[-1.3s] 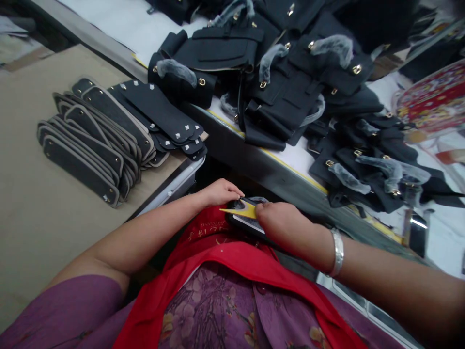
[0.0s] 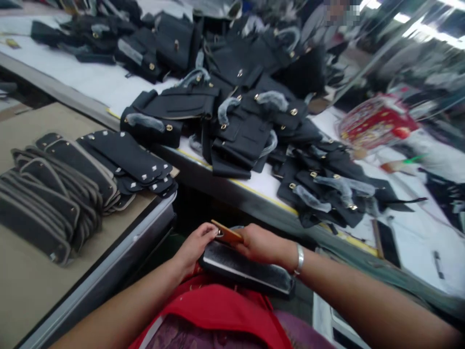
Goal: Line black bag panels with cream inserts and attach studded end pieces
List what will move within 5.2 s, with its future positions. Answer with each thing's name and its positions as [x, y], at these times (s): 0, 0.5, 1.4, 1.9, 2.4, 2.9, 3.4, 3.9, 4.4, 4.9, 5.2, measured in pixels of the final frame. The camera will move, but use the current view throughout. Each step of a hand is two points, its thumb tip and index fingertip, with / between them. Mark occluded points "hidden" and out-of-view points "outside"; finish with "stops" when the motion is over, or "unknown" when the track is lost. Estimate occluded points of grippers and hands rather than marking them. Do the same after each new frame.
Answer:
yellow plastic scraper: [227, 233] [278, 207] [270, 181] [271, 186] stops
black handbag body with wrapped handle: [247, 269] [257, 268] [258, 268] [262, 273] [260, 272] [260, 272] [258, 270] [260, 272] [260, 265] [260, 260] [256, 250]
left hand: [223, 228]/[222, 229] [228, 236]/[230, 232] [222, 234]/[222, 229] [217, 280]/[225, 236] [213, 273]/[232, 242] [214, 275]/[219, 224] [216, 274]/[219, 237] [220, 276]/[220, 245] [223, 267]/[221, 234] [224, 264]/[221, 235] [219, 246]/[214, 224]
right hand: [239, 244]/[234, 244] [282, 224]/[279, 211] [272, 203]/[274, 195] [284, 292]/[283, 253] [289, 299]/[286, 259] [290, 300]/[289, 258] [284, 294]/[288, 255] [285, 293]/[289, 256] [284, 287]/[286, 253] [291, 290]/[288, 255] [271, 243]/[263, 237]

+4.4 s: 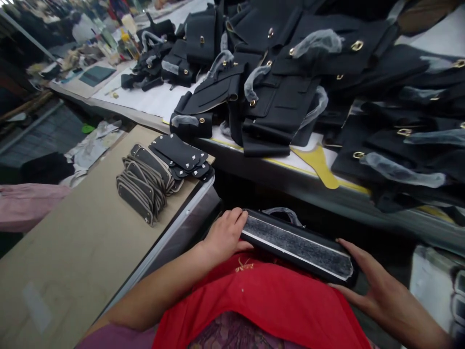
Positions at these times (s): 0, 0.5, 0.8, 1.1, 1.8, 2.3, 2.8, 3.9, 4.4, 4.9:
black handbag body with wrapped handle: [296, 249] [300, 256] [291, 247] [294, 250] [296, 252] [296, 251] [289, 250] hidden [277, 231] [291, 226]
black studded oblong end piece: [134, 202] [134, 202] [134, 202] [134, 202] [134, 202] [134, 202] [134, 202] [131, 203] [175, 229] [254, 277]
left hand: [253, 245]/[250, 214] [255, 243]/[251, 216] [247, 224]/[243, 205] [244, 213]/[246, 206] [239, 211]/[243, 208] [239, 212]/[244, 208] [240, 212]/[244, 208] [145, 224]/[132, 211] unknown
right hand: [333, 280]/[338, 241] [346, 287]/[342, 245] [308, 225]/[299, 219] [249, 206]/[249, 208] [240, 210]/[242, 209] stops

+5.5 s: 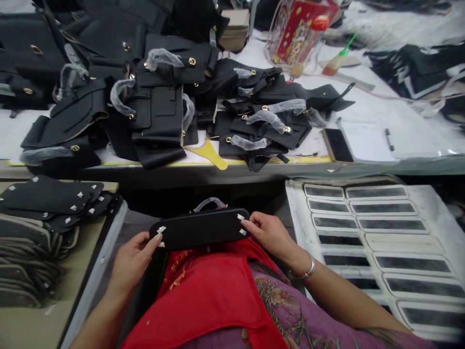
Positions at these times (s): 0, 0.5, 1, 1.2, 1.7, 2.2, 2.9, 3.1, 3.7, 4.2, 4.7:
black studded oblong end piece: [199, 230] [203, 226] [215, 224] [209, 228] [210, 229] [209, 227] [195, 229] [189, 228] [184, 228] [182, 229] [186, 232]
left hand: [162, 236]/[160, 241] [164, 229]/[158, 238] [212, 234]/[205, 206] [247, 244]/[244, 208] [247, 239]/[245, 211] [246, 237]/[246, 211] [147, 228]/[147, 233] [151, 228]/[152, 237] [152, 230]/[152, 240] [153, 229]/[151, 240] [155, 234]/[150, 243]
right hand: [243, 221]/[252, 231] [247, 218]/[252, 227] [247, 219]/[253, 228] [247, 221]/[253, 228] [248, 222]/[255, 230] [247, 220]/[254, 229] [238, 221]/[253, 228] [234, 221]/[251, 227] stops

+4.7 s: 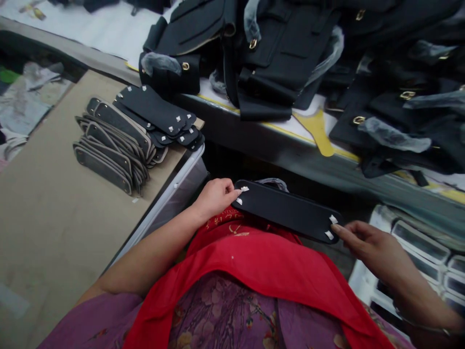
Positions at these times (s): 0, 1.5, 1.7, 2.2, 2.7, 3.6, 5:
black handbag body with wrapped handle: [283, 191] [280, 189] [279, 189] [287, 199] [291, 198] [276, 194] [286, 194]
black studded oblong end piece: [286, 210] [286, 204] [284, 203] [282, 204] [287, 206] [286, 213] [295, 218]
left hand: [240, 193]/[231, 198] [244, 201]/[245, 173] [236, 185]/[238, 179] [238, 185]/[244, 179] [243, 183]/[247, 179] [333, 250]/[341, 215] [266, 193]/[259, 183]
right hand: [330, 227]/[341, 241] [270, 220]/[276, 188] [252, 211]/[259, 179] [236, 207]/[245, 180] [236, 208]/[245, 180] [354, 230]/[350, 239] [343, 221]/[354, 203]

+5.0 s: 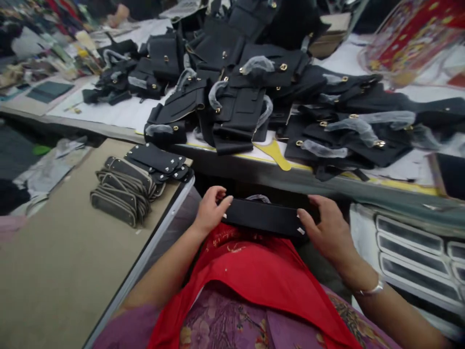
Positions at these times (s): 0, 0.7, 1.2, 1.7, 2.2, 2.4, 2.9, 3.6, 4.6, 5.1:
black handbag body with wrapped handle: [263, 204] [261, 208] [262, 205] [258, 202] [258, 204] [262, 207] [262, 212] [260, 216] [251, 221] [251, 224]
black studded oblong end piece: [263, 217] [258, 216] [259, 214] [255, 212] [256, 214] [258, 215] [260, 216] [260, 219] [250, 220] [250, 221]
left hand: [238, 201]/[233, 195] [220, 205]/[217, 210] [221, 206]/[218, 211] [220, 204]/[215, 209] [221, 205]/[222, 199] [221, 208]/[223, 199] [223, 207]/[223, 199] [223, 207]/[224, 201] [222, 206]/[225, 201] [222, 213]/[224, 201]
right hand: [295, 212]/[302, 198] [229, 208]/[229, 195] [231, 209]/[231, 195] [224, 215]/[223, 196] [224, 217]/[224, 198] [224, 218]/[224, 199] [237, 207]/[244, 201] [230, 203]/[239, 203] [218, 200]/[226, 208] [219, 202]/[227, 209]

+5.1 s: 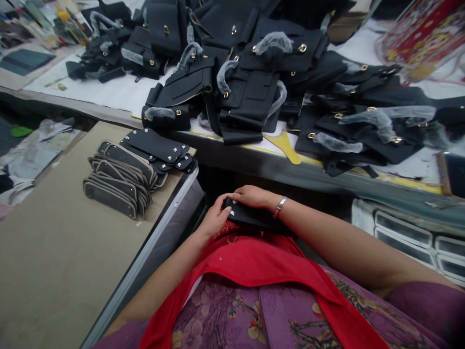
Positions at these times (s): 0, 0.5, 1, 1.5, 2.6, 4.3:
black handbag body with wrapped handle: [262, 219] [272, 218] [277, 212] [274, 214] [273, 218] [203, 212]
black studded oblong end piece: [260, 216] [272, 214] [277, 214] [272, 214] [273, 215] [180, 191]
left hand: [231, 207]/[232, 195] [233, 201]/[233, 194] [256, 207]/[255, 191] [297, 216]/[287, 203] [300, 244]/[311, 204] [173, 196]/[176, 185]
right hand: [228, 195]/[235, 203] [261, 205]/[256, 201] [324, 220]/[312, 208] [317, 219]/[312, 210] [313, 215]/[299, 222] [179, 230]/[184, 207]

